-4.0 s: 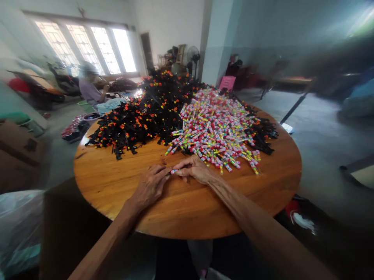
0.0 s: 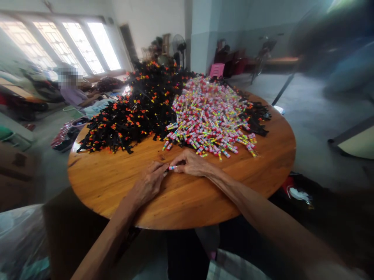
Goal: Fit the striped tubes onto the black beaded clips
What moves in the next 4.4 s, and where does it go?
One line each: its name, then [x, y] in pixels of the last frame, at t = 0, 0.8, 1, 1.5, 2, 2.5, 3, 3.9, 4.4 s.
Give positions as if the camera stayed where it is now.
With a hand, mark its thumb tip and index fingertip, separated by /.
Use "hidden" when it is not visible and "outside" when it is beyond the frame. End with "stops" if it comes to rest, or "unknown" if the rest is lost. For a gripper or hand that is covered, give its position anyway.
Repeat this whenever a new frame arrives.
striped tube: hidden hidden hidden [167, 160] [167, 159] [169, 158] [169, 159] [169, 165] [168, 172]
black beaded clip: hidden hidden hidden [137, 151] [150, 162] [157, 167] [161, 171] [161, 170] [163, 174]
left hand: [164, 174]/[171, 167] [61, 218]/[60, 207] [106, 178]/[116, 164] [140, 168]/[149, 162] [148, 165]/[157, 161] [155, 169]/[157, 168] [158, 172]/[162, 170] [162, 173]/[164, 172] [162, 178]/[170, 171]
right hand: [175, 170]/[169, 172] [172, 149]/[170, 154] [169, 164]/[162, 164] [172, 165]/[167, 164] [172, 165]/[168, 162] [170, 159]/[169, 161] [171, 162]/[171, 165] [170, 167]/[167, 171] [173, 172]/[167, 176]

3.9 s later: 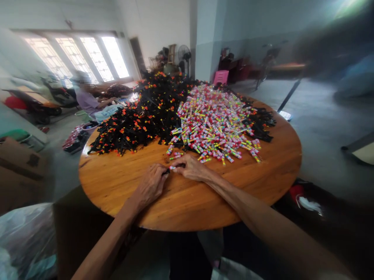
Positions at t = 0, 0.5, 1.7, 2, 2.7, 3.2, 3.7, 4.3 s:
striped tube: hidden hidden hidden [177, 162] [177, 162] [177, 162] [175, 165] [173, 169]
black beaded clip: hidden hidden [124, 149] [114, 160] [157, 167] [166, 168] stops
left hand: [167, 175]/[169, 175] [167, 180]/[174, 174] [128, 144]/[128, 151] [122, 159]/[122, 164] [161, 169]/[161, 165] [168, 170]/[169, 169] [170, 171]/[173, 168] [170, 173]/[175, 171]
right hand: [174, 169]/[171, 174] [177, 175]/[172, 178] [179, 164]/[178, 161] [181, 165]/[177, 160] [179, 166]/[176, 163] [177, 163]/[177, 169] [177, 166]/[173, 169] [179, 171]/[174, 173]

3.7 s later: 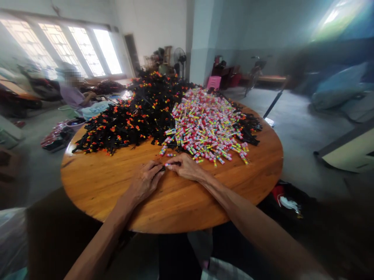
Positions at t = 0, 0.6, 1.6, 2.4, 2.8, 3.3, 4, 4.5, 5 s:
striped tube: hidden hidden [173, 155] [175, 167] [176, 170] [177, 170] [177, 175] [173, 180] [57, 217]
black beaded clip: hidden hidden [112, 148] [142, 168] [151, 173] [167, 175] [168, 177] [165, 181] [48, 235]
left hand: [162, 171]/[166, 168] [163, 173]/[168, 171] [112, 147]/[109, 156] [140, 176]/[137, 178] [155, 176]/[154, 173] [168, 177]/[169, 175] [169, 179]/[170, 178] [169, 182]/[171, 181] [65, 216]/[63, 216]
right hand: [170, 166]/[166, 169] [172, 171]/[167, 173] [172, 161]/[170, 159] [177, 173]/[175, 171] [177, 171]/[178, 173] [178, 170]/[178, 176] [179, 176]/[174, 177] [177, 182]/[172, 184] [183, 165]/[175, 162]

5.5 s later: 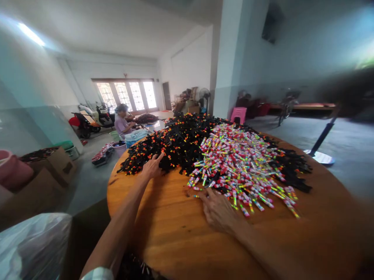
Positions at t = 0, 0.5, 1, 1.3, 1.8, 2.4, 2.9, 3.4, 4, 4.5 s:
striped tube: [197, 196] [200, 200] [210, 203] [207, 202] [210, 204] [215, 213] [216, 214] [216, 218] [207, 238] [106, 245]
black beaded clip: hidden [170, 176] [184, 201] [187, 203] [185, 203] [209, 215] [209, 218] [209, 220] [200, 238] hidden
left hand: [159, 165]/[162, 154] [167, 181]/[169, 173] [185, 209]/[184, 194] [180, 210]/[190, 199] [179, 217]/[188, 215] [207, 220]/[208, 218] [208, 222]/[210, 220] [209, 224]/[211, 224] [196, 240]/[206, 238] [144, 227]/[146, 214]
right hand: [208, 204]/[200, 197] [209, 207]/[201, 200] [213, 208]/[211, 203] [208, 207]/[209, 204] [213, 208]/[211, 209] [218, 215]/[214, 215] [218, 217]/[213, 215] [218, 220]/[212, 218] [211, 239]/[207, 241] [216, 201]/[212, 199]

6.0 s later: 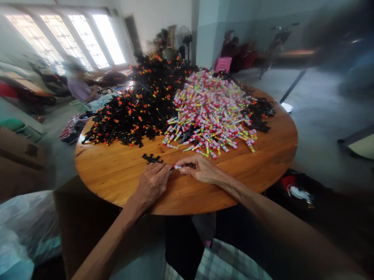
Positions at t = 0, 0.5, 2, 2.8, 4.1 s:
striped tube: [178, 166] [177, 169] [139, 191] hidden hidden
black beaded clip: [172, 169] [172, 171] [122, 204] hidden hidden
black beaded clip: [152, 159] [152, 159] [152, 159] hidden [167, 163]
left hand: [168, 171]/[173, 169] [166, 173]/[172, 171] [129, 202]/[134, 195] unknown
right hand: [180, 171]/[174, 172] [181, 173]/[175, 173] [170, 161]/[170, 163] [178, 160]/[178, 161] [178, 162]/[173, 164]

